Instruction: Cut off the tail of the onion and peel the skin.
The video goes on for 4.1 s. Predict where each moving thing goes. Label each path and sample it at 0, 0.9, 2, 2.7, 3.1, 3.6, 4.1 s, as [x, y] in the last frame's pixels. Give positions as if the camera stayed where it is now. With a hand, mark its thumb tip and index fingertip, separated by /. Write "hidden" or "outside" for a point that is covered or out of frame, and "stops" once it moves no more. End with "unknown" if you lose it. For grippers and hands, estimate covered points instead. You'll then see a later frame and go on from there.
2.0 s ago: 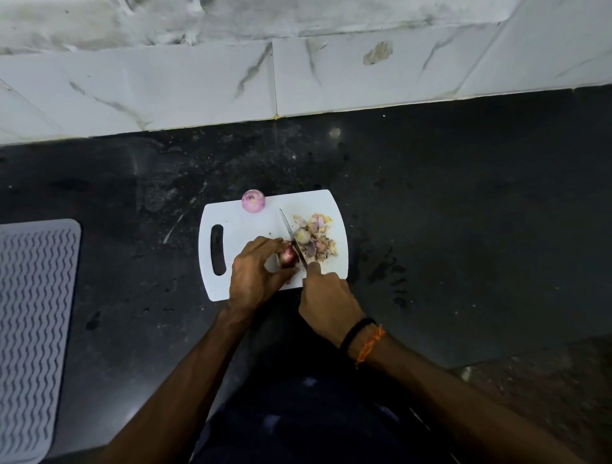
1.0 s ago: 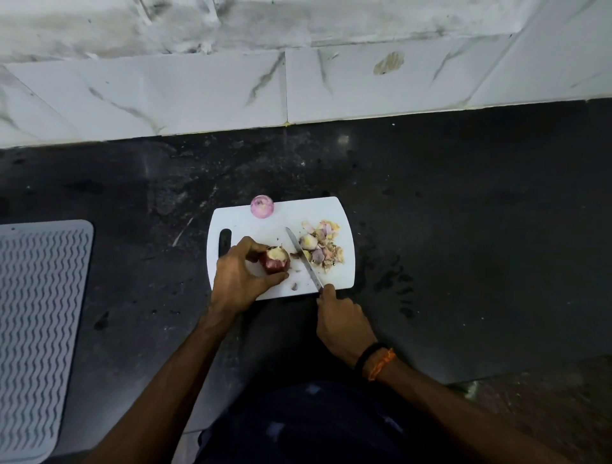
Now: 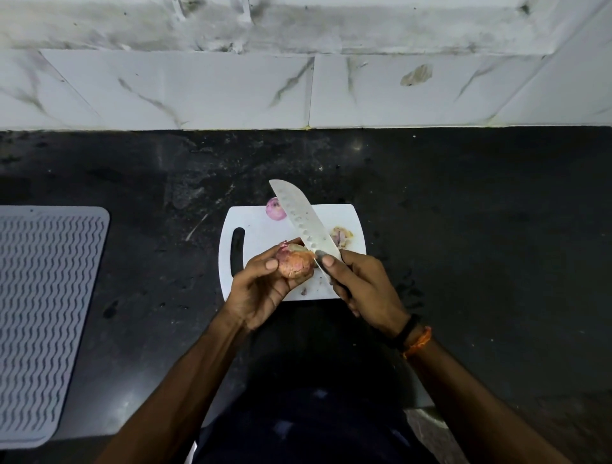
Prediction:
kitchen knife with black handle: [316, 234] [330, 221] [308, 225] [314, 216] [330, 212] [346, 224] [332, 214]
onion with reddish skin and pale flesh: [295, 261] [295, 239] [296, 248] [304, 247] [315, 250] [302, 250] [294, 244]
left hand: [285, 260]/[309, 243] [287, 241]/[299, 234] [312, 265]/[298, 238] [317, 269]/[299, 229] [321, 269]/[309, 236] [302, 266]/[301, 235] [280, 246]/[303, 243]
right hand: [324, 253]/[331, 284] [333, 245]/[354, 276] [309, 241]/[332, 262] [313, 234]/[322, 261] [325, 220]/[334, 256] [338, 240]/[349, 261] [328, 244]/[329, 241]

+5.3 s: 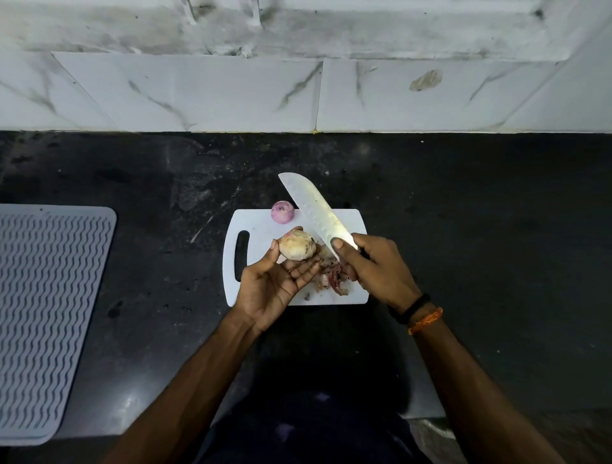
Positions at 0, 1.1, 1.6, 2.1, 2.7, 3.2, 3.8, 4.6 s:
kitchen knife with black handle: [325, 222] [321, 225] [313, 232] [306, 248] [311, 234] [306, 233] [317, 227] [312, 222]
right hand: [335, 237]/[345, 263] [324, 240]/[346, 266] [313, 250]/[338, 267] [305, 262]/[333, 282] [315, 251]/[343, 277] [307, 252]/[338, 269] [321, 247]/[335, 254] [317, 243]/[330, 257]

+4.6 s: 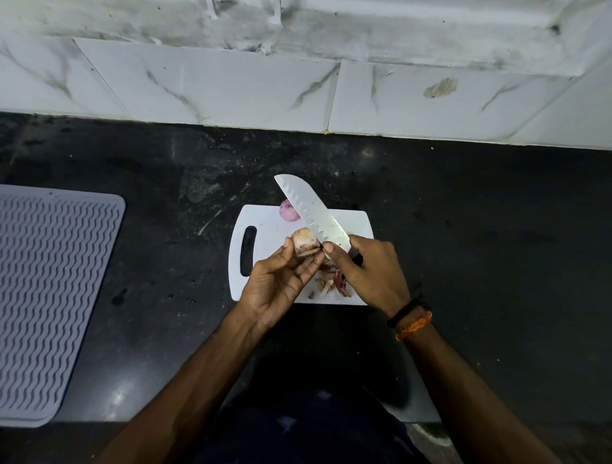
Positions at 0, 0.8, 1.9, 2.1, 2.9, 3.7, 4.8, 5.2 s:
kitchen knife with black handle: [322, 221] [316, 226] [317, 235] [318, 237] [322, 240] [319, 231] [317, 228] [315, 228]
onion with reddish skin and pale flesh: [306, 242] [310, 250] [303, 261] [304, 263] [302, 261] [304, 249] [300, 251] [308, 255]
left hand: [296, 240]/[313, 237] [314, 258]/[320, 246] [299, 241]/[314, 248] [299, 246]/[314, 254] [299, 241]/[312, 252] [316, 270]/[314, 232] [314, 277]/[306, 228] [321, 282]/[313, 245]
right hand: [327, 242]/[337, 257] [314, 241]/[336, 270] [328, 247]/[352, 262] [324, 253]/[354, 263] [334, 254]/[348, 261] [325, 246]/[348, 268] [329, 242]/[361, 265] [319, 248]/[340, 261]

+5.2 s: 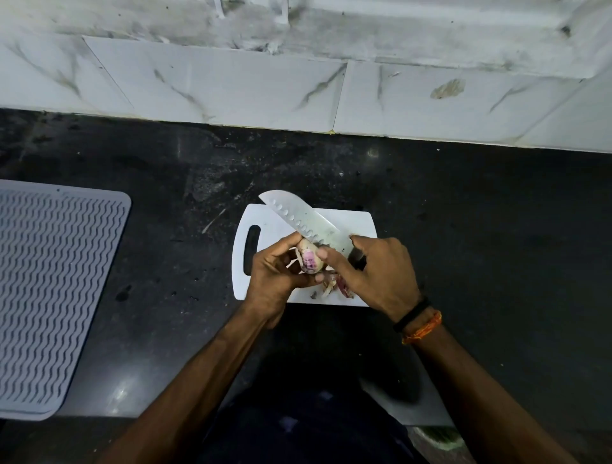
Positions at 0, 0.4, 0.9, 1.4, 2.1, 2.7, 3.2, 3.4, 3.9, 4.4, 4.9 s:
kitchen knife with black handle: [318, 228] [310, 239] [322, 226] [319, 226] [334, 225] [327, 228] [317, 241] [331, 221] [321, 234] [322, 241] [336, 222]
left hand: [324, 283]/[316, 245] [319, 275]/[315, 238] [328, 273]/[316, 230] [324, 276]/[308, 233] [324, 269]/[308, 227] [328, 278]/[318, 235] [333, 276]/[324, 247] [328, 276]/[316, 236] [326, 278]/[315, 245] [325, 274]/[313, 250] [315, 258]/[323, 239]
right hand: [323, 248]/[344, 261] [315, 256]/[339, 282] [329, 244]/[351, 265] [325, 247]/[344, 253] [335, 249]/[358, 266] [336, 245]/[357, 266] [323, 255]/[351, 274] [336, 242]/[360, 269] [327, 252]/[366, 270] [329, 254]/[362, 280] [343, 242]/[361, 273]

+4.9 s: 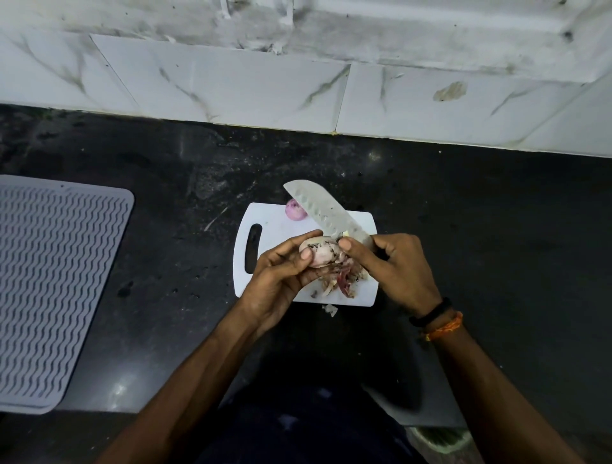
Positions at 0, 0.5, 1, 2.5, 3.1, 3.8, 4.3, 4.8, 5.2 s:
kitchen knife with black handle: [338, 221] [338, 230] [325, 231] [335, 219] [318, 220] [320, 232] [321, 241] [326, 229] [311, 229]
onion with reddish skin and pale flesh: [320, 253] [304, 242] [303, 247] [306, 244] [308, 248] [305, 256] [305, 254] [304, 248] [302, 248]
left hand: [316, 256]/[325, 238] [294, 234]/[308, 233] [296, 234]/[309, 234] [301, 248]/[311, 240] [317, 263]/[309, 235] [314, 261]/[304, 240] [302, 245]/[305, 254] [300, 246]/[305, 239] [311, 253]/[310, 254]
right hand: [344, 241]/[362, 271] [343, 251]/[366, 279] [333, 247]/[362, 265] [336, 244]/[360, 262] [325, 244]/[338, 257] [325, 249]/[349, 265] [327, 254]/[349, 271] [330, 250]/[343, 259] [312, 250]/[338, 258]

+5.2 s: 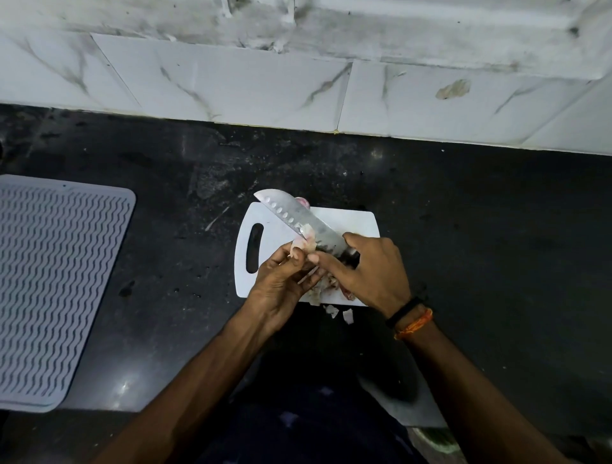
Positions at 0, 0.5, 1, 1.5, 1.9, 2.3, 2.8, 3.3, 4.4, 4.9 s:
kitchen knife with black handle: [313, 230] [327, 219] [326, 228] [325, 240] [325, 243] [337, 235] [315, 232] [330, 223] [319, 234] [326, 226]
onion with reddish skin and pale flesh: [303, 248] [309, 244] [310, 252] [311, 264] [311, 266] [302, 251] [308, 257] [301, 245] [305, 256] [302, 251]
left hand: [313, 254]/[311, 254] [315, 266]/[317, 241] [314, 277]/[313, 234] [315, 288]/[321, 257] [313, 286]/[320, 257] [303, 278]/[306, 234] [315, 272]/[315, 241] [314, 265]/[303, 238] [312, 276]/[306, 244] [311, 266]/[305, 236]
right hand: [313, 251]/[339, 258] [328, 237]/[354, 267] [333, 247]/[370, 265] [333, 253]/[363, 261] [332, 255]/[359, 260] [341, 253]/[369, 265] [319, 249]/[352, 260] [332, 247]/[362, 262] [323, 250]/[363, 261] [329, 244]/[365, 267]

